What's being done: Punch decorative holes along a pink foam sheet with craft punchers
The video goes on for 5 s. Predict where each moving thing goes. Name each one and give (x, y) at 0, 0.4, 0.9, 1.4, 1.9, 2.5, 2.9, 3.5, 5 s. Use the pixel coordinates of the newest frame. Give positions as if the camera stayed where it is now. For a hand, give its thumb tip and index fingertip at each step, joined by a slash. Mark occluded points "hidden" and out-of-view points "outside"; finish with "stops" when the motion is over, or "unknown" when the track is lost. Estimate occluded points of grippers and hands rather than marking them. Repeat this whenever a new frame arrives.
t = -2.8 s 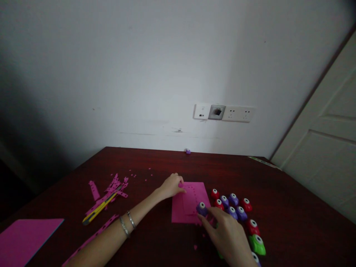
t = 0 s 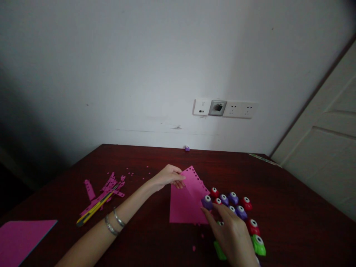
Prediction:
small pink sheet with punched holes: (195, 185) (196, 185) (197, 187) (197, 187) (191, 195) (188, 198) stops
purple craft punch: (207, 202) (207, 202) (207, 202) (206, 199) (198, 208) (192, 211) stops
left hand: (188, 179)/(185, 181) (189, 179)/(186, 181) (191, 181)/(188, 183) (191, 181)/(188, 183) (185, 188)/(183, 190) (183, 190)/(179, 193) (184, 190)/(180, 193) (184, 184)/(182, 187) (182, 196)/(183, 202)
right hand: (205, 209)/(209, 207) (206, 209)/(209, 207) (209, 209)/(209, 200) (211, 206)/(208, 192) (200, 212)/(199, 211) (193, 216)/(196, 213) (191, 216)/(195, 213) (197, 219)/(202, 220) (197, 216)/(205, 220)

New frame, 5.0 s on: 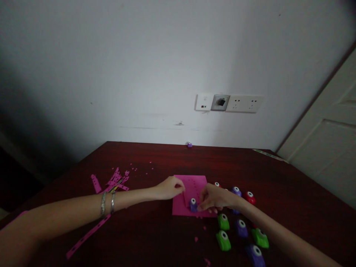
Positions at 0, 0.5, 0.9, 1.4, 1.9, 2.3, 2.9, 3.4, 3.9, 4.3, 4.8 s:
purple craft punch: (194, 205) (193, 205) (192, 205) (192, 205) (193, 206) (193, 206) (193, 206) (193, 207) (193, 204) (192, 205) (213, 180)
right hand: (199, 208)/(207, 212) (197, 214)/(201, 218) (197, 214)/(201, 218) (197, 210)/(205, 215) (190, 200)/(202, 211) (188, 203)/(200, 211) (186, 201)/(201, 210) (192, 200)/(201, 209) (189, 204)/(199, 210) (190, 205)/(196, 210) (212, 182)/(219, 191)

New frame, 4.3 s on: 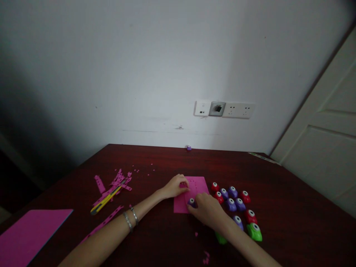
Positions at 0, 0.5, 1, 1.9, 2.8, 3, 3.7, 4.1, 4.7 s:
purple craft punch: (192, 203) (212, 179) (223, 178) stops
purple craft punch: (189, 148) (189, 148) (189, 148) (189, 148) (189, 147) (189, 147) (189, 144) (187, 144) (189, 173)
left hand: (190, 190)/(188, 189) (190, 191)/(188, 189) (190, 191)/(188, 189) (187, 172)/(185, 180) unknown
right hand: (190, 203)/(196, 207) (210, 181)/(217, 189) (220, 178)/(225, 184) (231, 187)/(237, 199) (234, 190)/(237, 200) (234, 190)/(237, 200) (234, 190)/(238, 202) (232, 190)/(236, 202) (229, 190)/(231, 199)

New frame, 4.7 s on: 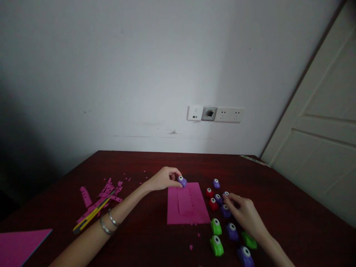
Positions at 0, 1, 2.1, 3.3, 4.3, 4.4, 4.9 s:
small pink sheet with punched holes: (186, 200) (186, 200) (187, 200) (190, 188) stops
purple craft punch: (182, 181) (190, 201) (195, 213) (199, 204) stops
left hand: (183, 187)/(182, 180) (188, 207)/(193, 197) (183, 195)/(179, 188) (182, 180)/(181, 181) stops
right hand: (223, 197)/(226, 206) (192, 208)/(189, 203) (198, 220)/(197, 216) (199, 209)/(201, 206) (200, 208)/(203, 207) stops

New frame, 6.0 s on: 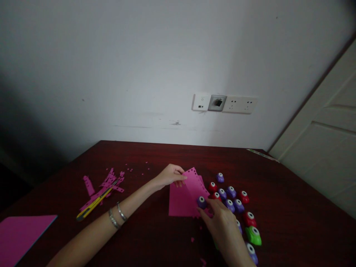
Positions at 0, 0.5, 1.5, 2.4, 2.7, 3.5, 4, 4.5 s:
small pink sheet with punched holes: (195, 186) (191, 193) (190, 195) (190, 195) (190, 195) (190, 194) (190, 195) (189, 192)
purple craft punch: (202, 202) (193, 207) (189, 209) (189, 210) stops
left hand: (188, 178)/(186, 178) (188, 184)/(184, 185) (186, 187)/(183, 189) (187, 184)/(188, 179) (183, 177)/(183, 179) (175, 202)/(188, 197) (176, 198)/(188, 196) unknown
right hand: (202, 205)/(203, 203) (194, 213)/(197, 211) (190, 215)/(195, 216) (192, 217)/(194, 215) (194, 214)/(196, 212) (193, 218)/(191, 207) (193, 214)/(192, 206) (187, 203)/(202, 218)

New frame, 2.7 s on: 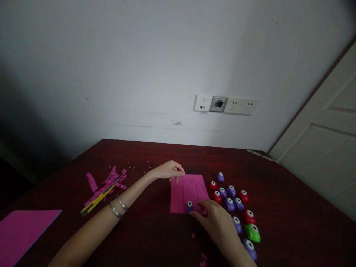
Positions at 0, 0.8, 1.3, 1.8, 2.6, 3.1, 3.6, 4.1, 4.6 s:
left hand: (184, 174)/(184, 177) (176, 199)/(189, 194) (177, 195)/(189, 193) unknown
right hand: (195, 211)/(197, 208) (194, 214)/(191, 204) (194, 211)/(193, 202) (188, 200)/(203, 214) (184, 201)/(197, 215) (183, 202)/(196, 215) (188, 202)/(197, 214) (187, 207)/(196, 211) (186, 208)/(192, 212)

